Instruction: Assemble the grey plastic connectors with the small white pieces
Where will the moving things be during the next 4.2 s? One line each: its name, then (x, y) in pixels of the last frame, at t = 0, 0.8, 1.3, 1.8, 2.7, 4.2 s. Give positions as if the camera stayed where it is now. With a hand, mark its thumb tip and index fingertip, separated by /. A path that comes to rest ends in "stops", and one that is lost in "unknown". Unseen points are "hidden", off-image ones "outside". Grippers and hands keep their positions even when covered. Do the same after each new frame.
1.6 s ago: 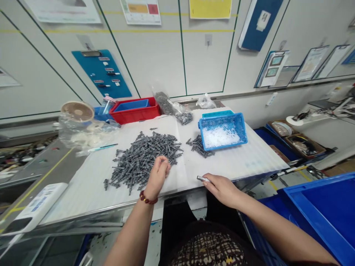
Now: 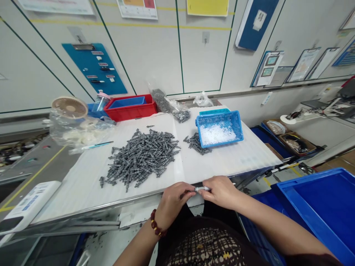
white pen-shaped tool with metal tip: (202, 189) (206, 185) (211, 186) (207, 187) (196, 186) (194, 192)
grey plastic connector: (193, 190) (192, 186) (196, 190) (195, 192) (185, 187) (185, 194)
left hand: (195, 192)/(195, 190) (188, 190)/(190, 186) (193, 192)/(195, 189) (190, 196)/(195, 195) (179, 190)/(185, 186) (183, 196)/(189, 192)
right hand: (200, 191)/(207, 193) (200, 188)/(206, 194) (203, 187)/(212, 193) (200, 189)/(206, 194) (199, 187)/(202, 192) (198, 193)/(202, 198)

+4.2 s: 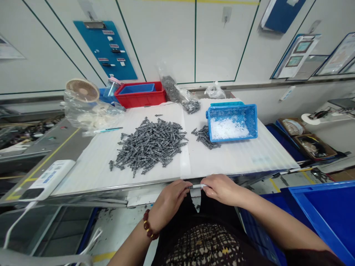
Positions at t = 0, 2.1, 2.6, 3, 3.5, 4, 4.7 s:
white pen-shaped tool with metal tip: (200, 186) hidden hidden hidden (210, 176) (224, 172) (227, 173)
left hand: (188, 189)/(194, 186) (192, 164)/(190, 160) (202, 169)/(200, 174) unknown

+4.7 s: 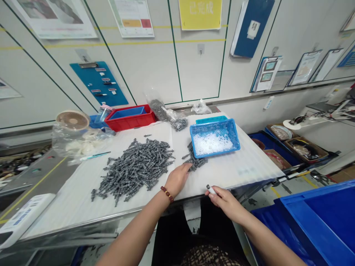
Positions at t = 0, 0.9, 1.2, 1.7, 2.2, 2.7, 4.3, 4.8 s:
white pen-shaped tool with metal tip: (211, 190) (208, 185) (206, 186) (196, 196) (193, 203) (193, 203) hidden hidden
grey plastic connector: hidden (185, 165) (184, 182) (180, 199) (184, 205) (184, 204) (156, 227) (152, 205)
left hand: (186, 172)/(192, 165) (185, 169)/(188, 163) (185, 180)/(183, 182) (179, 201)/(181, 199) (184, 211)/(187, 203) (181, 206)/(187, 202) (159, 232)/(167, 217) unknown
right hand: (209, 193)/(206, 196) (208, 186)/(209, 194) (205, 186)/(211, 195) (195, 199)/(201, 205) (191, 207)/(197, 207) (192, 205)/(197, 208) unknown

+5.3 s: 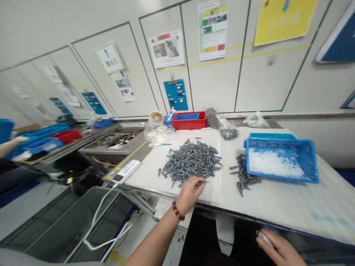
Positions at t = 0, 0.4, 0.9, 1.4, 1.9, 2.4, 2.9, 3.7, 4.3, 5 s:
white pen-shaped tool with metal tip: hidden (273, 241) (268, 216) (255, 217) (247, 223) (241, 227) (240, 225) (247, 218) (255, 208) (246, 213)
grey plastic connector: hidden hidden (235, 167) (234, 206) (234, 218) (232, 222) (229, 221) (221, 200) hidden hidden
grey plastic connector: hidden hidden hidden hidden hidden hidden hidden hidden (239, 190) (236, 210)
left hand: (203, 183)/(206, 181) (210, 160)/(213, 156) (232, 170)/(235, 169) (229, 204)/(232, 204) (229, 219)/(232, 218) (232, 223)/(235, 224) (229, 222)/(234, 222) (216, 198)/(219, 196) (238, 189)/(239, 190) (233, 209)/(234, 210)

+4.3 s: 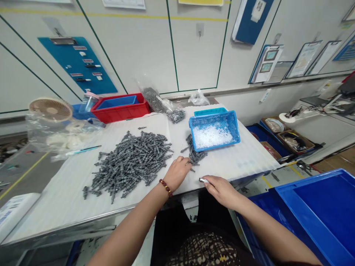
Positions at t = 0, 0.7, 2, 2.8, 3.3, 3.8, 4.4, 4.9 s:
white pen-shaped tool with metal tip: (204, 180) (197, 189) (193, 198) (200, 190) (203, 182) (200, 181) (195, 195) (197, 201)
grey plastic connector: (191, 169) (187, 192) (184, 200) (168, 181) hidden hidden hidden hidden
grey plastic connector: hidden hidden hidden hidden hidden (180, 181) (184, 197) (186, 204)
left hand: (190, 169)/(192, 169) (184, 193)/(186, 193) (182, 201)/(188, 200) (163, 185)/(168, 181) (184, 150)/(186, 151) (175, 181)/(178, 180) (182, 200)/(185, 198) (186, 204)/(189, 203)
right hand: (204, 183)/(201, 185) (200, 191)/(201, 196) (196, 201)/(197, 205) (196, 192)/(201, 194) (201, 184)/(200, 187) (201, 183)/(205, 189) (197, 198)/(200, 202) (191, 203)/(201, 205)

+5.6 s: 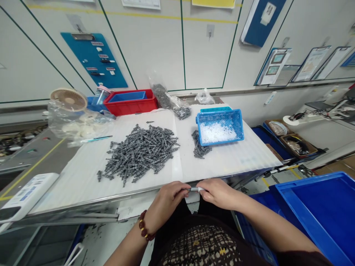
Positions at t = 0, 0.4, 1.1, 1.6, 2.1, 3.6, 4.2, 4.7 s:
white pen-shaped tool with metal tip: (198, 189) (200, 191) (207, 177) (210, 171) (205, 176) (201, 191) (203, 185) (202, 182)
grey plastic connector: hidden hidden hidden hidden (193, 177) (190, 192) (190, 186) hidden
left hand: (187, 190)/(192, 189) (189, 193)/(194, 192) (157, 155)/(159, 150) (194, 154)/(195, 155) (189, 179)/(191, 178) (190, 192)/(194, 192) (183, 187)/(187, 185) (192, 175)/(191, 177)
right hand: (201, 192)/(202, 196) (196, 192)/(205, 195) (206, 179)/(208, 183) (213, 173)/(211, 177) (208, 179)/(210, 184) (200, 192)/(205, 196) (200, 188)/(205, 189) (200, 185)/(198, 185)

